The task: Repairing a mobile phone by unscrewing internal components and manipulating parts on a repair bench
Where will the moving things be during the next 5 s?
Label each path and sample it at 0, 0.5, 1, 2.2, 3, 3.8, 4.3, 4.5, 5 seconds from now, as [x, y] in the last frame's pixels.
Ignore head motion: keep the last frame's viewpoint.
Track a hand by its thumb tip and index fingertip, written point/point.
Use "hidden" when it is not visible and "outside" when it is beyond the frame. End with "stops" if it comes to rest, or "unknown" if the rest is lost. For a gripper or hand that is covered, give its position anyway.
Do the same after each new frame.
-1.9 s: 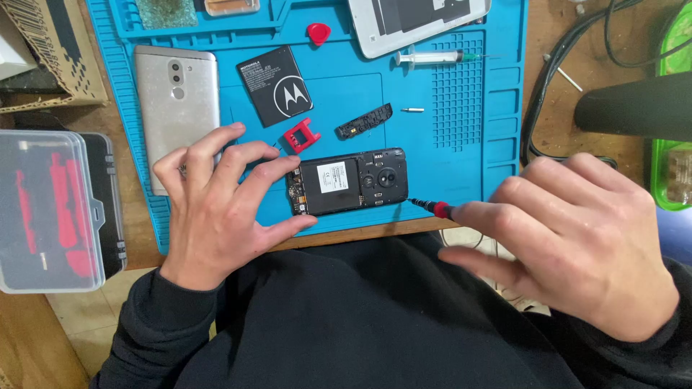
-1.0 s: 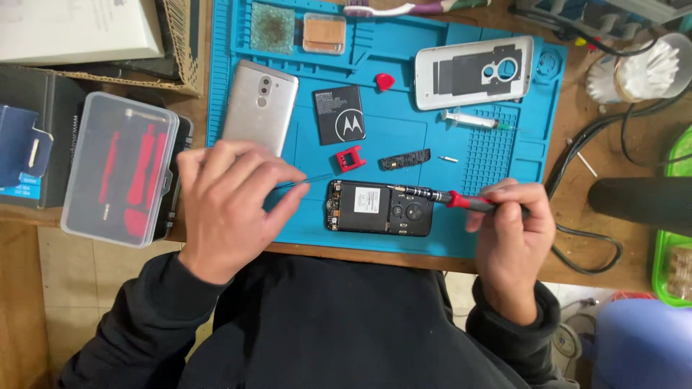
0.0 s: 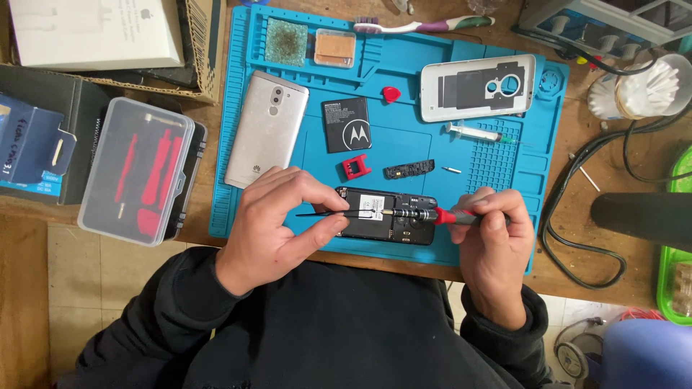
red and black precision screwdriver: [448, 217] [448, 216] [446, 216] [489, 208] [486, 207] [566, 229] [460, 208] [448, 207] [443, 204]
black curved tweezers: [331, 213] [329, 212] [330, 212] [320, 171] [306, 175] [308, 174] [316, 187] [310, 195] [310, 200]
left hand: [345, 218]/[340, 208] [343, 213]/[336, 207] [345, 214]/[337, 207] [317, 167]/[308, 171] [320, 176]/[313, 169] [290, 174]/[309, 176] [303, 173]/[312, 182] [314, 180]/[313, 185] [324, 194]/[307, 196]
right hand: [494, 217]/[478, 215] [496, 214]/[480, 213] [492, 214]/[477, 213] [539, 208]/[529, 207] [536, 207]/[526, 208] [619, 235]/[599, 226] [459, 208]/[489, 208] [445, 203]/[477, 201] [442, 197]/[467, 203]

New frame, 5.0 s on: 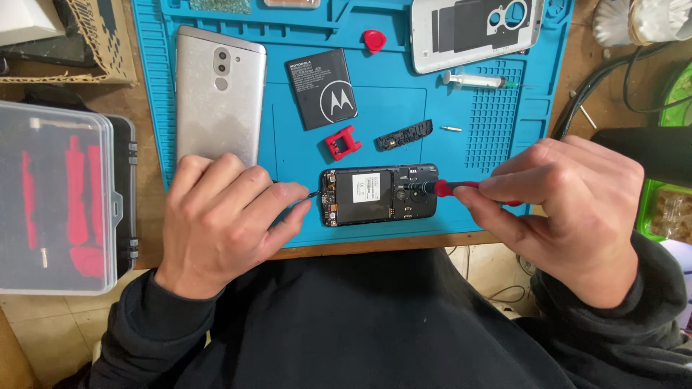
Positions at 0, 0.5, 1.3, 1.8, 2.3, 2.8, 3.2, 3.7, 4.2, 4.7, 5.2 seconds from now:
red and black precision screwdriver: [461, 188] [459, 190] [432, 210] [424, 202] [438, 203] [451, 204] [419, 207] [445, 213] [427, 207] [451, 211] [437, 209]
black curved tweezers: [296, 200] [293, 205] [290, 205] [288, 205] [285, 200] [279, 198] [279, 197] [275, 191] [285, 205] [275, 189] [277, 194]
left hand: [312, 189]/[291, 195] [308, 184]/[287, 197] [307, 183]/[288, 193] [301, 182]/[288, 193] [296, 174]/[284, 185] [295, 171]/[283, 179] [289, 178]/[283, 175] [274, 191]/[292, 190] [299, 194]/[297, 200] [274, 189]/[285, 171] [294, 190]/[289, 182]
right hand: [459, 179]/[490, 184] [456, 184]/[489, 185] [402, 230]/[486, 231] [423, 192]/[449, 190] [465, 225]/[406, 188] [426, 225]/[461, 187] [444, 229]/[430, 207] [414, 255]/[447, 193] [452, 225]/[443, 205] [431, 250]/[481, 206] [455, 224]/[452, 208]

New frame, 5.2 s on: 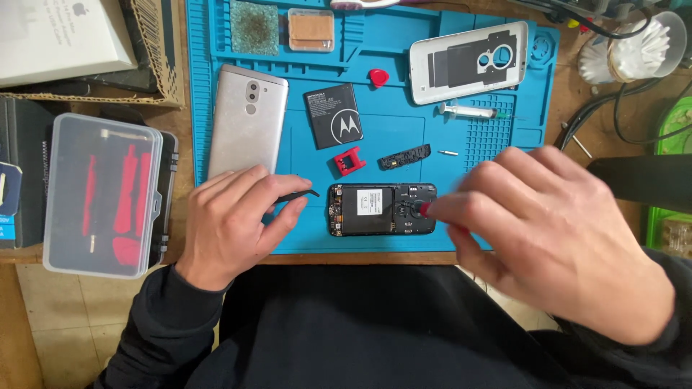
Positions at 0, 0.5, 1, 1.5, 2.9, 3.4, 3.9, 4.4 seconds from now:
red and black precision screwdriver: [427, 210] [443, 214] [435, 210] [432, 210] [451, 212] [432, 208] [437, 207] [465, 206]
right hand: [443, 223]/[440, 209] [429, 228]/[465, 208] [435, 245]/[442, 203] [434, 224]/[452, 209] [434, 218]/[476, 207] [462, 223]/[448, 203] [447, 208]/[460, 206] [444, 223]/[471, 199]

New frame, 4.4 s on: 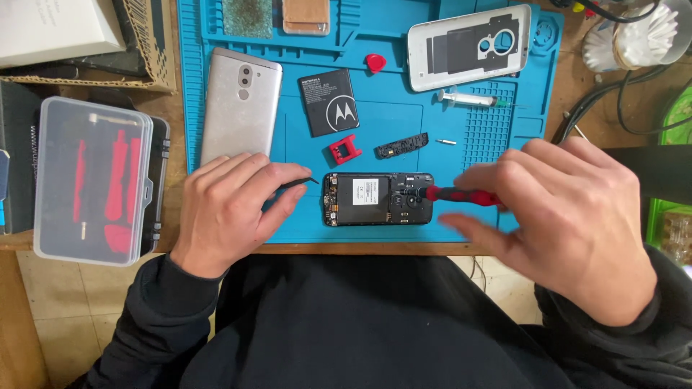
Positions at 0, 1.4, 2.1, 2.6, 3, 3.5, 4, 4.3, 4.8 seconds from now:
red and black precision screwdriver: [460, 196] [488, 198] [479, 194] [476, 192] [474, 190] [486, 183] [489, 179] [595, 138] [596, 111]
black curved tweezers: [290, 185] [332, 198] [345, 201] [345, 200] [344, 197] [316, 145] [306, 148] [286, 158] [290, 176]
left hand: [305, 179]/[303, 174] [353, 204]/[363, 189] [373, 202]/[379, 196] [374, 200]/[379, 197] [375, 195]/[374, 198] [319, 141]/[312, 146] [314, 145]/[309, 145] [304, 162]/[307, 146] [305, 170]/[297, 173]
right hand: [438, 213]/[466, 189] [542, 196]/[539, 188] [536, 192]/[536, 182] [530, 190]/[531, 181] [527, 189]/[529, 180] [537, 182]/[539, 176] [539, 179]/[543, 173] [624, 146]/[604, 151] [618, 139]/[608, 133]

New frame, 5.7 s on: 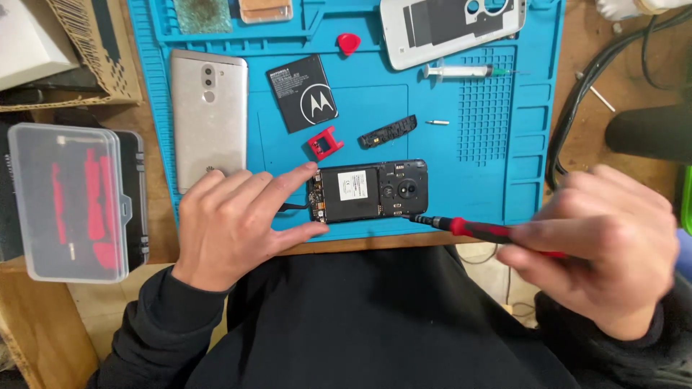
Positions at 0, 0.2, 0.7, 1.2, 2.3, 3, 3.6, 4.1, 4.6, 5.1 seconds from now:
red and black precision screwdriver: [484, 231] [447, 227] [441, 224] [550, 216] [486, 217] [481, 216] [469, 223] [472, 222] [471, 219] [447, 212]
right hand: [497, 252]/[509, 233] [448, 232]/[478, 228] [443, 223]/[475, 222] [569, 241]/[602, 244] [494, 212]/[513, 231] [491, 211]/[517, 227] [469, 229]/[498, 230] [475, 232]/[508, 237] [480, 223]/[504, 225] [431, 222]/[490, 221]

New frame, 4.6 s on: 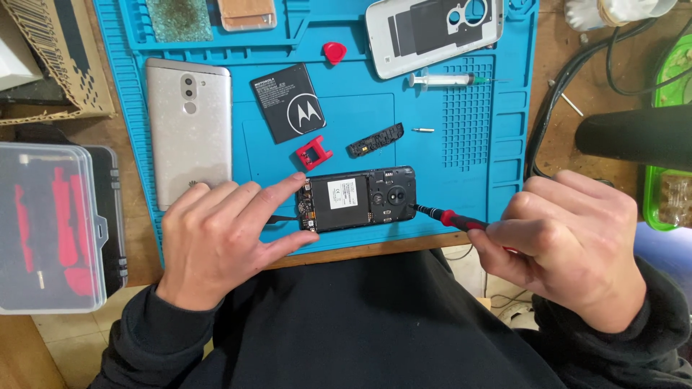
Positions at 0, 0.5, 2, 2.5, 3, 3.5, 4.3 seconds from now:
red and black precision screwdriver: [463, 223] [442, 218] [418, 222] [431, 218] [433, 224] [435, 231] [455, 228]
right hand: [472, 226]/[495, 228] [426, 228]/[483, 225] [451, 251]/[426, 222] [421, 218]/[492, 222] [423, 227]/[472, 230] [462, 257]/[413, 238] [436, 256]/[450, 208]

